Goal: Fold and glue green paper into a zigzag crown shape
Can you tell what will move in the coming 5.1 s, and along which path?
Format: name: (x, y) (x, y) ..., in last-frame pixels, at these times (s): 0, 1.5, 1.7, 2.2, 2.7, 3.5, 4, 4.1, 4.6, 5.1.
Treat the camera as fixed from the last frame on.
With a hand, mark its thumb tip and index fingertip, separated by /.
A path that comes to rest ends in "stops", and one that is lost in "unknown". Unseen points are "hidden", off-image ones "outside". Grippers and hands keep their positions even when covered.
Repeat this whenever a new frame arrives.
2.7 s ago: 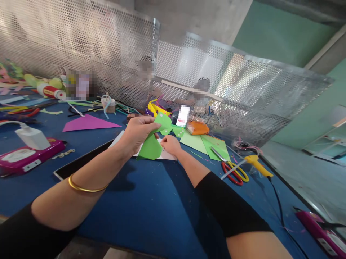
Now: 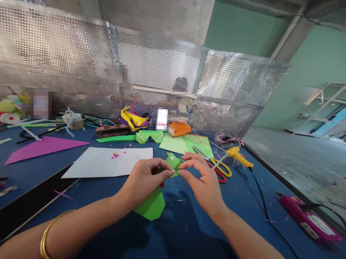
green paper cutout: (157, 193) (156, 202) (156, 203) (156, 203) (155, 203) (155, 205) (156, 203) (155, 203) (152, 206) (151, 207)
left hand: (175, 172)/(171, 175) (175, 175)/(173, 181) (175, 175)/(173, 181) (177, 174)/(171, 183) (176, 175)/(171, 185) (177, 176)/(170, 187) (176, 174)/(171, 183) (176, 173)/(172, 183) (180, 172)/(172, 182) (179, 167)/(169, 182)

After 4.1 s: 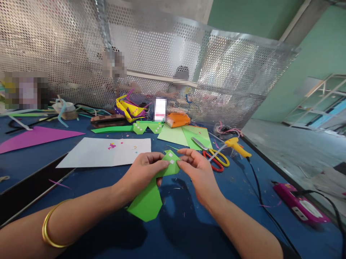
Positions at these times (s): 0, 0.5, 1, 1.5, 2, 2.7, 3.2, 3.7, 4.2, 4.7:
green paper cutout: (152, 191) (149, 194) (148, 195) (146, 191) (153, 183) (149, 177) (148, 177) (144, 170) (143, 167) (144, 167)
yellow hot glue gun: (237, 147) (237, 147) (237, 147) (237, 147) (237, 147) (234, 143) (238, 139) (218, 132) (193, 169) (191, 168)
small shiny square sequin: (172, 162) (171, 163) (169, 164) (168, 164) (172, 155) (168, 150) (168, 149) (163, 141) (159, 137) (159, 136)
left hand: (173, 162)/(169, 171) (178, 161)/(169, 170) (177, 155)/(166, 171) (173, 154)/(163, 168) (174, 162)/(170, 167) (170, 158)/(167, 163) (169, 158)/(168, 162) (166, 151)/(165, 156) (161, 146)/(159, 152) (161, 144)/(159, 150)
right hand: (177, 160)/(178, 153) (176, 161)/(176, 154) (176, 161)/(176, 155) (175, 162)/(176, 155) (183, 152)/(182, 148) (236, 151)/(237, 147) (240, 147)/(243, 143) (211, 136)/(207, 138) (184, 169)/(183, 168) (182, 168)/(185, 171)

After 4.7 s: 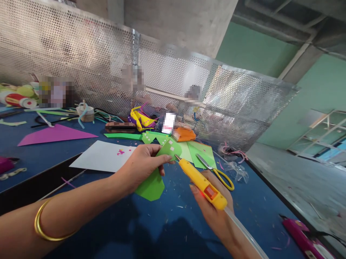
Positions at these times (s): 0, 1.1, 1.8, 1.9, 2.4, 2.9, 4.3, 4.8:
yellow hot glue gun: (203, 185) (203, 183) (203, 182) (202, 182) (203, 182) (203, 182) (209, 182) (216, 159)
right hand: (192, 184)/(194, 187) (192, 184)/(197, 190) (191, 183)/(197, 190) (191, 183)/(197, 190) (191, 183)/(197, 190) (192, 182)/(198, 190) (196, 182)/(196, 184) (209, 162)/(206, 168)

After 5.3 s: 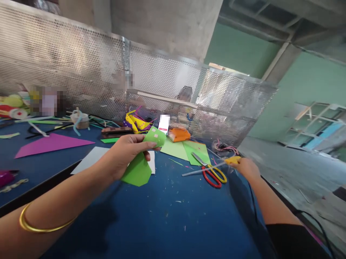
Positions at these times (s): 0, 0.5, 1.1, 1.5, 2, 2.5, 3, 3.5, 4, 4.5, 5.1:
green paper cutout: (142, 161) (130, 142) (127, 139) (129, 141) (131, 144) (138, 155) (141, 162) (141, 163) (141, 164) (140, 168) (139, 163)
yellow hot glue gun: (221, 161) (233, 165) stops
small shiny square sequin: (156, 135) (140, 118) (133, 116) (136, 119) (139, 122) (150, 133) (155, 137) hidden hidden hidden (155, 140)
small shiny square sequin: hidden hidden hidden hidden hidden (165, 138) (162, 140) (162, 142) (161, 141) (160, 143) (163, 140)
left hand: (160, 143)/(158, 145) (144, 126)/(143, 127) (137, 123)/(136, 124) (140, 125)/(140, 126) (143, 128)/(142, 130) (152, 139)/(149, 133) (155, 144)/(148, 137) (151, 146)/(153, 145) (157, 151)/(156, 152) (160, 156)/(154, 157) (150, 151)/(156, 151)

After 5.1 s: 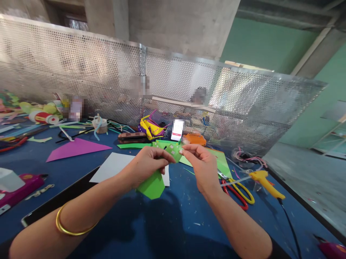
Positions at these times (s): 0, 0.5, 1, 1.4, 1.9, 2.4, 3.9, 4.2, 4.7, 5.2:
small shiny square sequin: (181, 152) (180, 153) (174, 158) (174, 158) (173, 158) hidden hidden hidden (175, 161) hidden
left hand: (168, 164)/(174, 164) (169, 158)/(169, 157) (174, 156)/(171, 158) (173, 156)/(171, 159) (175, 157)/(171, 160) (175, 156)/(172, 159) (174, 160)/(173, 165) stops
right hand: (183, 151)/(182, 148) (182, 152)/(181, 148) (177, 158)/(176, 155) (179, 154)/(176, 155) (175, 156)/(177, 161) (182, 151)/(182, 156) (178, 157)/(180, 160) (177, 156)/(180, 159) (176, 157)/(181, 152) (176, 158)/(180, 153)

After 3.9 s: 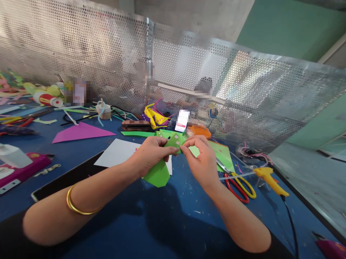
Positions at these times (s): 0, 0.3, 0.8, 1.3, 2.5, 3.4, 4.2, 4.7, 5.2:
small shiny square sequin: hidden hidden (179, 150) hidden (177, 147) (177, 145) (179, 145) (178, 146) (183, 142)
right hand: (183, 146)/(184, 150) (182, 146)/(185, 149) (181, 146)/(186, 141) (181, 147)/(184, 143) (203, 145)/(194, 137) (187, 169)/(182, 142) (184, 145)/(185, 140) stops

